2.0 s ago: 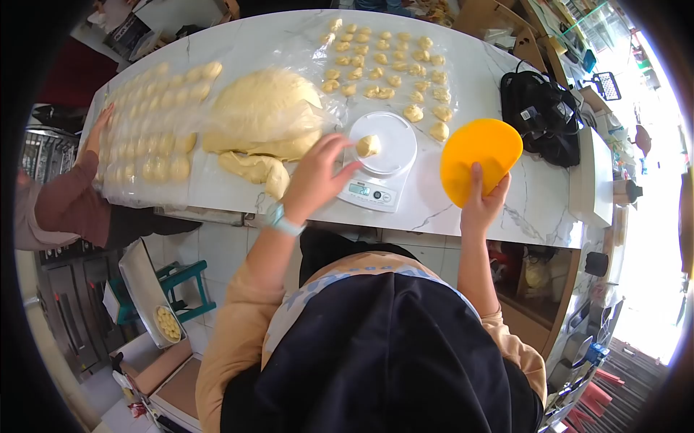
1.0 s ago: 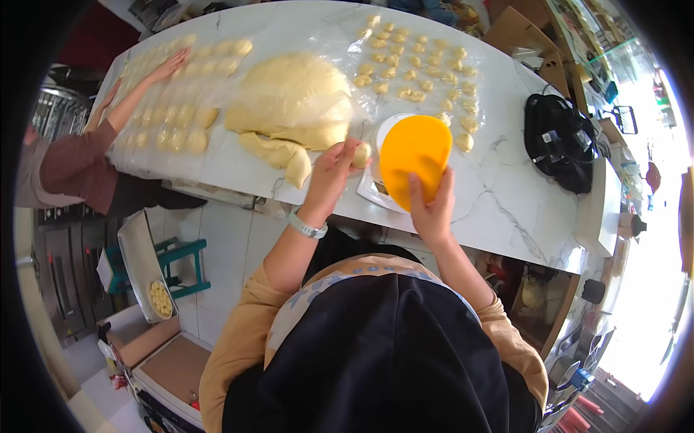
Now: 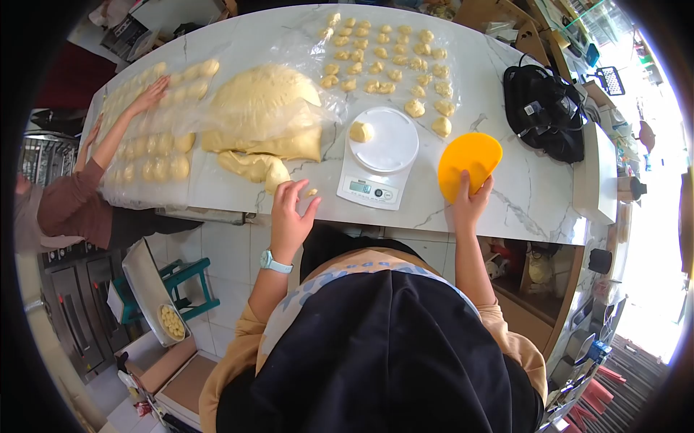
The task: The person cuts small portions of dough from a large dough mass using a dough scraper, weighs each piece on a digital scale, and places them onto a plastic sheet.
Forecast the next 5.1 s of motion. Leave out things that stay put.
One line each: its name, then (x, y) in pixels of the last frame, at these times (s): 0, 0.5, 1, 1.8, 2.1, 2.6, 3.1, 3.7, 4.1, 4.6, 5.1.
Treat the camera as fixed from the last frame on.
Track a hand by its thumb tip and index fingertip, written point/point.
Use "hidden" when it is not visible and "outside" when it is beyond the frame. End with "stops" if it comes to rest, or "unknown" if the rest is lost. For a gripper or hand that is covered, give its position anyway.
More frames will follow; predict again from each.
orange dough scraper: (468, 167) (469, 164) (471, 163) (290, 148) (235, 186) (418, 122) (480, 171) (463, 165) (464, 163) (308, 170) (374, 164)
small dough piece: (361, 132) (348, 61) (334, 54) (321, 47) stops
small dough piece: hidden hidden hidden hidden hidden (343, 147) (361, 139) (361, 139) (362, 139) (312, 206) (334, 150)
left hand: (316, 197)/(311, 182) (349, 67)/(357, 53) (322, 43)/(328, 38) (282, 185)/(262, 182) (280, 203)/(264, 195) (348, 154)/(343, 134) (307, 207)/(305, 200) (284, 183)/(276, 182) (371, 147)/(367, 133) (316, 211)/(313, 198) (302, 155)/(305, 148)
right hand: (467, 172)/(481, 167) (468, 170)/(481, 166) (469, 169)/(481, 167) (308, 155)/(307, 133) (261, 197)/(251, 180) (416, 133)/(433, 122) (479, 174)/(491, 171) (463, 168)/(474, 164) (465, 170)/(476, 166) (327, 183)/(324, 162) (378, 185)/(388, 169)

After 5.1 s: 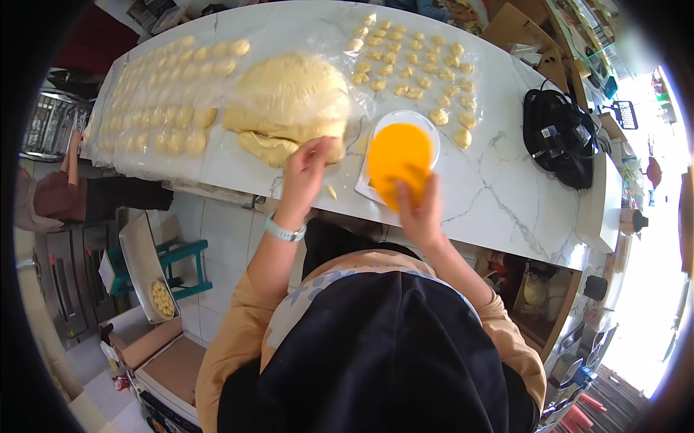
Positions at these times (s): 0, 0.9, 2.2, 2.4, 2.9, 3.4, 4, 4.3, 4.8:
orange dough scraper: (399, 163) (486, 177) (448, 155) (484, 164) (502, 175) (492, 174) (495, 172) (495, 173) (473, 134)
small dough piece: (359, 146) (392, 137) (392, 137) (392, 137) (392, 137) (398, 135) (373, 99) (362, 84) (346, 63)
left hand: (330, 145)/(332, 140) (320, 183)/(313, 181) (377, 149)/(377, 143) (385, 140)/(382, 128) (320, 183)/(320, 180) (398, 149)/(405, 138) (318, 54)/(325, 53) (350, 66)/(351, 53) (309, 163)/(286, 163)
right hand: (400, 185)/(412, 171) (485, 183)/(496, 181) (445, 170)/(458, 160) (483, 175)/(496, 169) (501, 182)/(511, 180) (493, 179)/(501, 177) (495, 179)/(503, 177) (495, 179)/(503, 177) (470, 147)/(478, 136)

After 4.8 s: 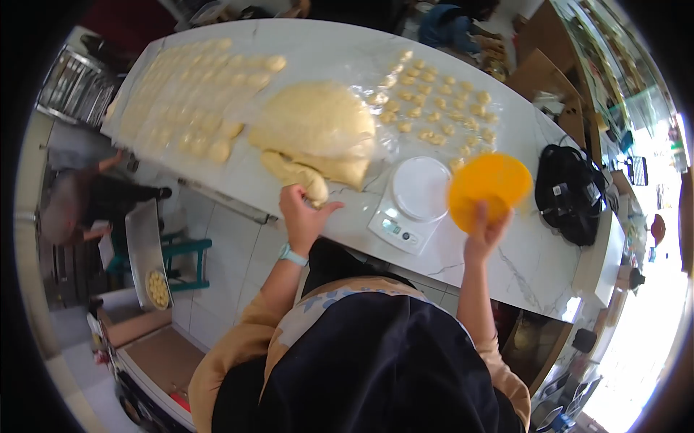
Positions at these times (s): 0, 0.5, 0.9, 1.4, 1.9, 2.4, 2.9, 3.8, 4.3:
orange dough scraper: (488, 192) (283, 193) (461, 178) (502, 223) (493, 215) (505, 222) (333, 209) (313, 215) (296, 211)
thick strip of dough: (298, 175) (279, 172) (295, 182) (292, 174) (282, 169) (324, 185) (313, 176) (322, 186) (322, 186)
small dough piece: hidden (309, 216) (386, 219) (426, 190) stops
left hand: (329, 195)/(307, 192) (314, 218)/(303, 209) (389, 215)/(391, 206) (323, 186)/(314, 178) (303, 185)/(293, 167) (339, 209)/(333, 185) (334, 239)/(318, 229) (320, 239)/(316, 236) (317, 238)/(313, 232)
right hand: (483, 204)/(492, 194) (304, 202)/(306, 191) (454, 194)/(467, 187) (502, 232)/(511, 228) (493, 225)/(502, 220) (504, 231)/(511, 228) (350, 224)/(355, 206) (327, 233)/(333, 216) (320, 230)/(314, 212)

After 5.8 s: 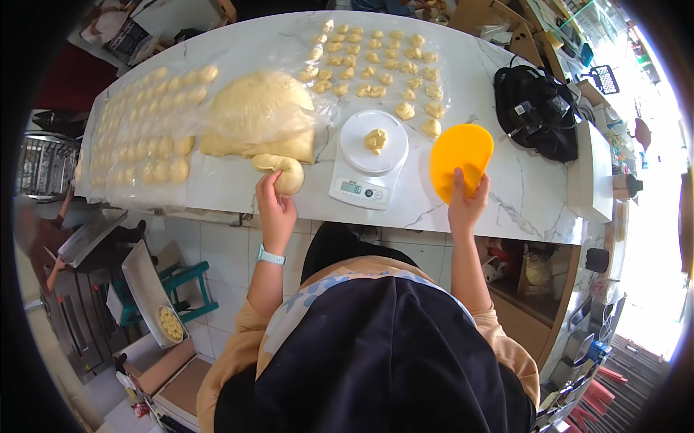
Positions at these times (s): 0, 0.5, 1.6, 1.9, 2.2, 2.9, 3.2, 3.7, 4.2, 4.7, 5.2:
orange dough scraper: (460, 161) (461, 164) (469, 163) (425, 103) (258, 159) (406, 121) (469, 149) (462, 168) (460, 167) (323, 164) (390, 165)
thick strip of dough: (283, 171) (281, 170) (281, 170) (281, 170) (260, 171) (274, 174) (274, 174) (266, 168) (273, 174) stops
small dough piece: (375, 141) (381, 139) (310, 24) stops
small dough piece: hidden hidden hidden hidden hidden (344, 153) (359, 142) (359, 142) (359, 142) (307, 197) (326, 163)
left hand: (284, 195)/(279, 173) (378, 147)/(386, 134) (292, 22)/(288, 13) (247, 143)/(238, 135) (288, 198)/(271, 182) (352, 159)/(348, 143) (351, 171)/(325, 144) (264, 181)/(257, 167) (352, 157)/(343, 138) (306, 210)/(309, 190) (322, 155)/(326, 152)
right hand: (459, 172)/(470, 168) (462, 171)/(470, 169) (470, 167)/(479, 169) (423, 111)/(433, 102) (276, 166)/(274, 149) (404, 135)/(422, 123) (467, 158)/(482, 152) (464, 173)/(473, 171) (457, 171)/(471, 172) (332, 179)/(341, 160) (384, 183)/(401, 173)

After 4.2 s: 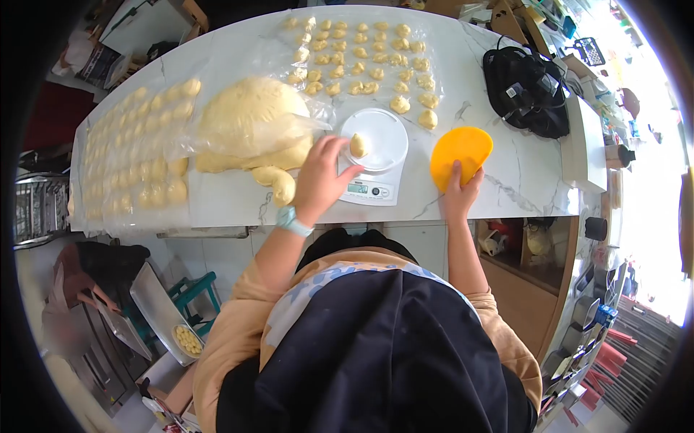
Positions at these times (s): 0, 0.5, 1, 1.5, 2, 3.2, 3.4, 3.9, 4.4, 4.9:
orange dough scraper: (460, 157) (331, 172) (396, 165) (452, 161) (449, 159) (320, 177) (392, 171) (438, 213) (455, 192) (478, 153)
thick strip of dough: (278, 183) (278, 183) (278, 183) (278, 183) (277, 186) (263, 177) stops
small dough piece: (359, 145) (315, 204) (330, 168) (352, 146) (352, 146) (298, 187) (327, 145) (364, 135) (361, 127) (272, 43)
left hand: (358, 162)/(347, 143) (317, 216)/(317, 197) (327, 162)/(330, 158) (318, 208)/(316, 200) (283, 219)/(264, 209) (307, 185)/(302, 177) (321, 137)/(330, 133) (326, 172)/(327, 165) (361, 136)/(368, 119) (269, 47)/(277, 41)
right hand: (458, 162)/(471, 160) (342, 187)/(347, 166) (392, 184)/(407, 172) (449, 169)/(465, 164) (445, 167)/(462, 164) (329, 201)/(336, 182) (386, 190)/(403, 176) (430, 224)/(449, 219) (446, 207)/(463, 202) (474, 165)/(489, 160)

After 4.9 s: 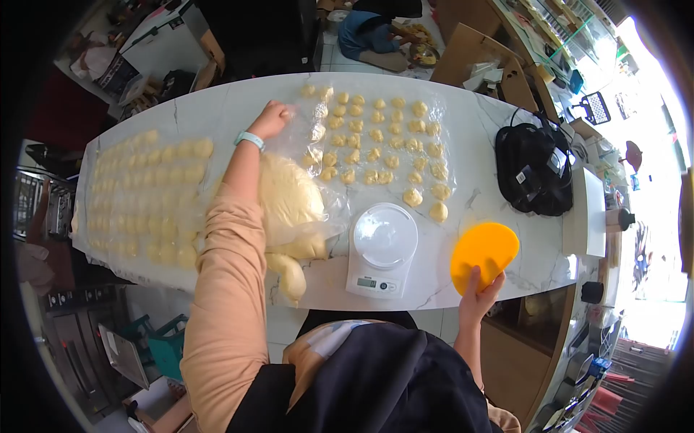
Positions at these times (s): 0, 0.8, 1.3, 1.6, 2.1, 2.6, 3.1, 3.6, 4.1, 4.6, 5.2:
orange dough scraper: (484, 257) (295, 281) (295, 297) (376, 278) (444, 283) (443, 277) (304, 283) (332, 285) (451, 302) (468, 265) (463, 262)
thick strip of dough: (288, 274) (282, 277) (284, 269) (284, 269) (284, 269) (286, 271) (282, 272) (276, 278) (276, 278) (284, 280) (269, 266)
oblong dough piece: hidden hidden (307, 298) (339, 292) (376, 239) (376, 239) (376, 239) (376, 239) (376, 239) (376, 239) (385, 222)
tiny dough scrap: hidden hidden hidden hidden hidden hidden hidden (297, 303) (383, 239) (383, 239) hidden
left hand: (284, 117)/(293, 111) (297, 302)/(277, 294) (303, 315)/(296, 304) (326, 299)/(327, 290) (330, 291)/(328, 285) (302, 297)/(292, 296) (289, 297)/(282, 293) (297, 308)/(293, 302) (350, 250)/(366, 242) (304, 288)/(298, 279) (381, 235)/(392, 223)
right hand: (478, 269)/(493, 262) (311, 294)/(313, 278) (305, 307)/(303, 297) (368, 295)/(387, 281) (435, 295)/(452, 287) (432, 291)/(452, 283) (314, 299)/(320, 282) (334, 302)/(342, 292) (441, 312)/(457, 307) (466, 271)/(475, 267) (459, 268)/(470, 264)

